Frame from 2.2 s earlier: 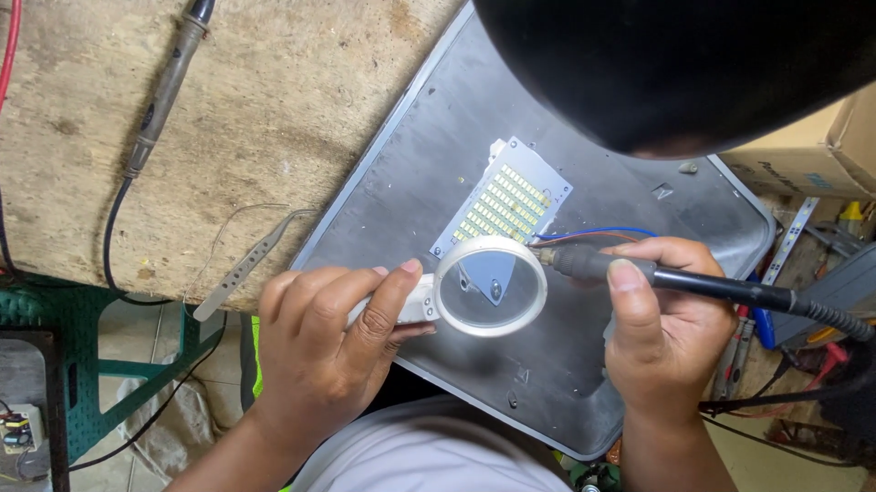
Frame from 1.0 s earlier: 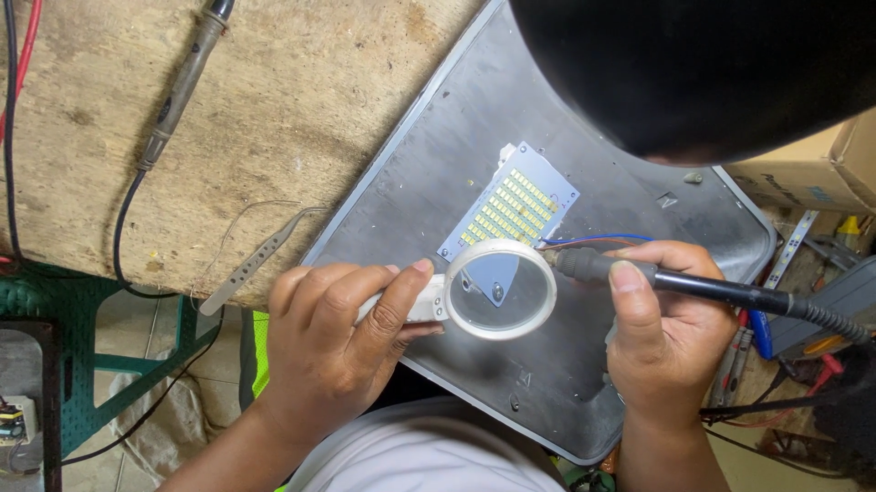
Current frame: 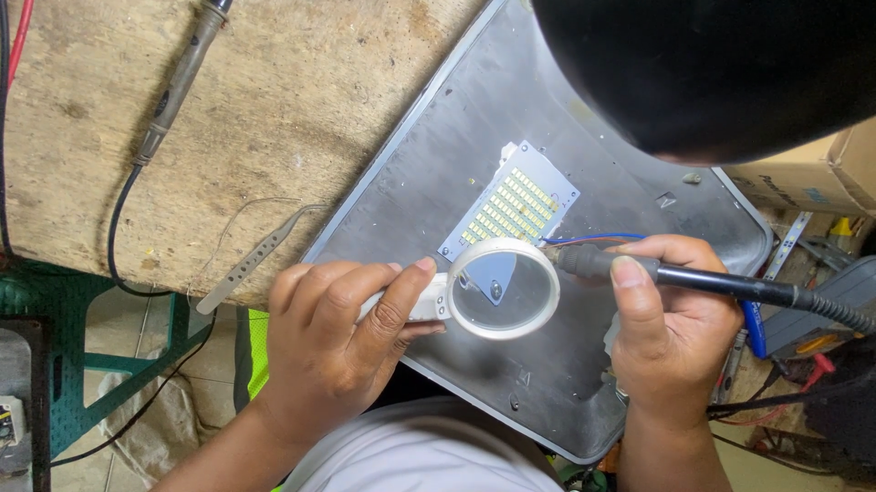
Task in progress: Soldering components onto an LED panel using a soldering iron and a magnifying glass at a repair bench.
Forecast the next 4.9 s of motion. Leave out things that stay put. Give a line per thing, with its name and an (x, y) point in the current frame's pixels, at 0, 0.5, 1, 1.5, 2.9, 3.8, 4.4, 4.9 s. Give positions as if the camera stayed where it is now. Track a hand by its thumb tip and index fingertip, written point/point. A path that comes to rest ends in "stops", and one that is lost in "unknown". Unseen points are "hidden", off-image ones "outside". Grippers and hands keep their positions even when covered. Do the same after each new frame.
white magnifying glass: (463, 294) (461, 294) (462, 294) (462, 293) (385, 247) (403, 262) (406, 263) (413, 277)
black soldering iron: (662, 273) (661, 279) (661, 277) (661, 278) outside outside outside outside
left hand: (432, 318)/(425, 266) (435, 323)/(425, 265) (433, 321)/(425, 266) (433, 324)/(424, 267) (386, 282)/(355, 218) (407, 291)/(376, 234) (411, 296)/(379, 235) (414, 305)/(386, 250)
right hand: (627, 263)/(627, 255) (619, 273)/(625, 260) (622, 269)/(624, 259) (622, 266)/(623, 261) outside outside outside (852, 428)/(857, 416)

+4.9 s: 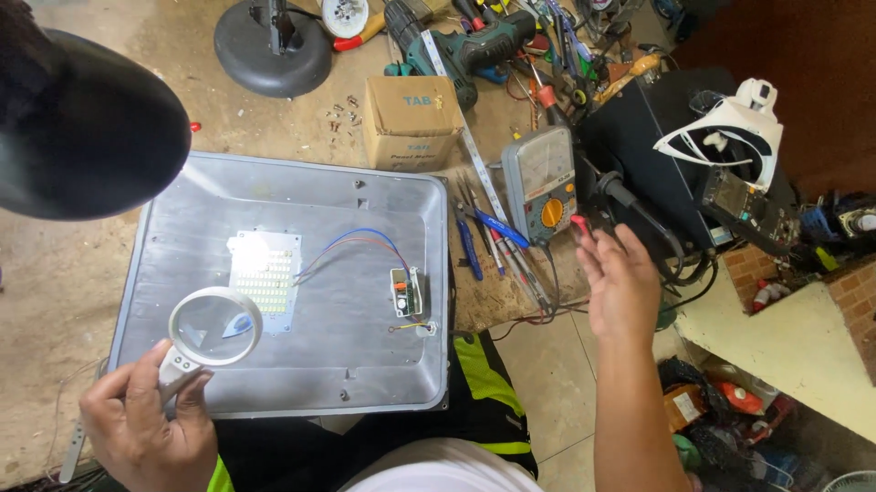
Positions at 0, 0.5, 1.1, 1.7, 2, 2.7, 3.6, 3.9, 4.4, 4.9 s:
white magnifying glass: (194, 350) (201, 349) (208, 348) (226, 350) (216, 349) (208, 347) (207, 350) (194, 355) (121, 425) outside
small straight tweezers: hidden hidden (505, 251) (476, 248) hidden hidden (262, 297) (235, 331) (174, 411) (282, 315)
left hand: (206, 367)/(160, 344) (206, 370)/(165, 343) (213, 369)/(169, 345) (215, 372)/(183, 352) (202, 378)/(182, 350) (192, 375)/(180, 347) (185, 376)/(181, 348) (180, 383)/(162, 357) (172, 420)/(157, 420) outside
right hand: (599, 245)/(615, 235) (486, 243)/(487, 240) (506, 245)/(512, 253) (481, 270)/(477, 239) (297, 314)/(278, 293) (283, 314)/(271, 294) (272, 310)/(272, 296) (282, 324)/(291, 324) (197, 408)/(175, 404) (294, 325)/(276, 304)

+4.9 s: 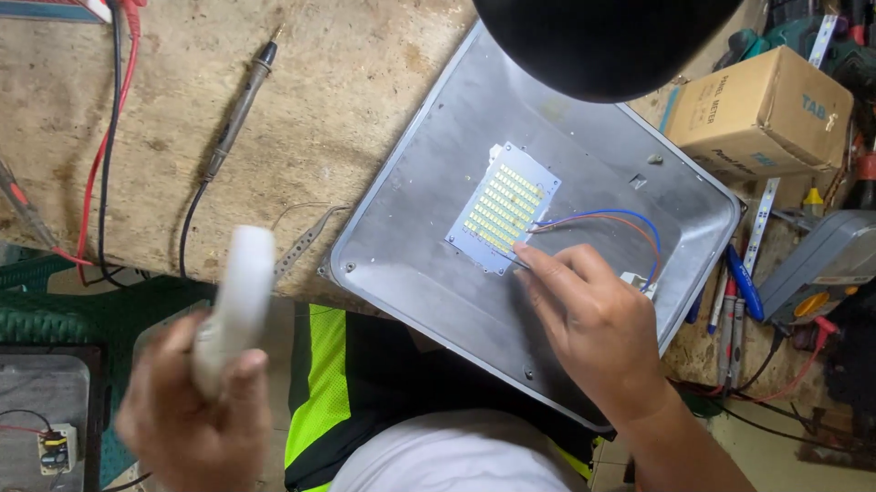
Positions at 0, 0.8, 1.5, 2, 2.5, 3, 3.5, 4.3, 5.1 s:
white magnifying glass: (233, 317) (458, 285) (461, 283) (462, 284) (462, 285) (461, 284) (410, 337) (330, 330) (409, 330)
small straight tweezers: (517, 261) hidden hidden hidden hidden hidden (505, 319) (754, 319) hidden
left hand: (265, 346)/(214, 327) (456, 312)/(431, 262) (456, 310)/(432, 262) (458, 309)/(434, 261) (458, 311)/(433, 262) (457, 310)/(433, 262) (470, 340)/(439, 327) (393, 337)/(365, 361) (446, 345)/(404, 353)
right hand: (523, 277)/(519, 247) (508, 253)/(520, 262) (524, 265)/(517, 257) (519, 267)/(524, 270) (523, 267)/(525, 269) (521, 267)/(527, 274) (525, 329)/(507, 307) (758, 340)/(781, 301) (823, 334)/(838, 315)

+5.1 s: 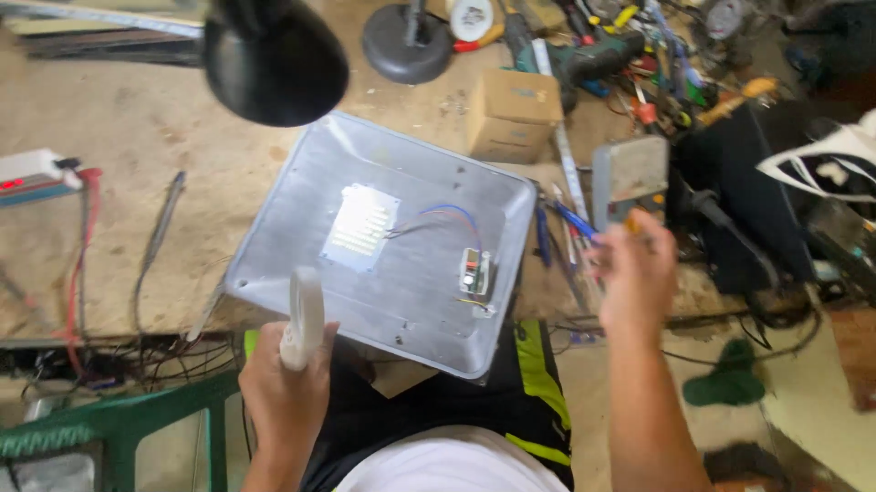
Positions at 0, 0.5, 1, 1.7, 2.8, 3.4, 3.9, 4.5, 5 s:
white magnifying glass: (302, 325) (326, 286) (168, 223) (175, 209) stops
black soldering iron: (714, 212) (724, 219) (622, 228) (430, 245) (390, 249) (388, 249) (369, 210) (403, 212) (423, 251)
thin solder wire: hidden hidden hidden hidden (321, 242) (317, 238) (312, 270) (341, 274) (299, 261)
left hand: (331, 327)/(302, 344) (318, 313)/(285, 287) (176, 239)/(134, 240) (222, 258)/(220, 256) (306, 244)/(309, 233) (308, 237)/(305, 225) (320, 254)/(309, 245) (316, 274)/(310, 273) (284, 258)/(284, 261)
right hand: (609, 232)/(620, 216) (739, 238)/(736, 226) unknown

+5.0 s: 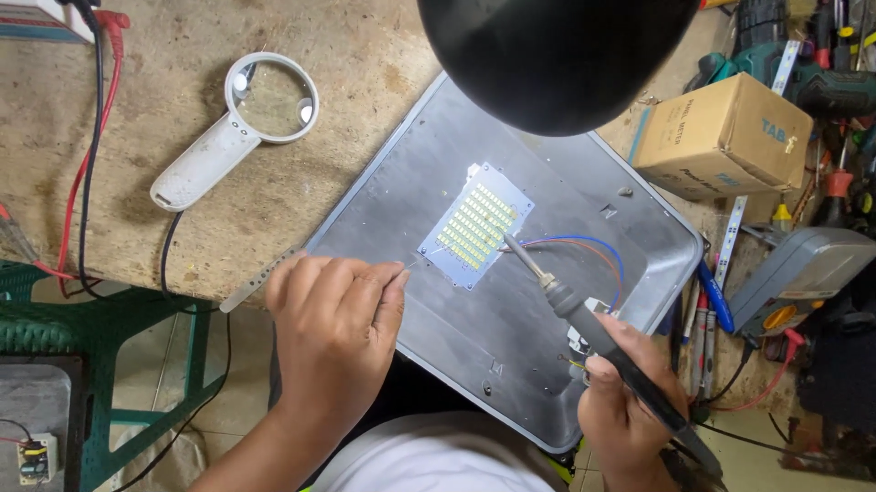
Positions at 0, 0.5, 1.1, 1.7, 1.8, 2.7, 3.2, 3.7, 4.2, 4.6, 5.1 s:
black soldering iron: (597, 335) (554, 336) (543, 328) (541, 327) (540, 327) (545, 330) (536, 331) (536, 329) (537, 330) (534, 329) (544, 332)
right hand: (600, 362)/(615, 326) (547, 343)/(558, 323) (534, 338)/(540, 320) (533, 338)/(540, 318) (534, 338)/(539, 318) (540, 342)/(548, 323) (531, 342)/(538, 323) (530, 342)/(537, 323) (532, 344)/(540, 325) (530, 343)/(535, 323) (541, 347)/(550, 327)

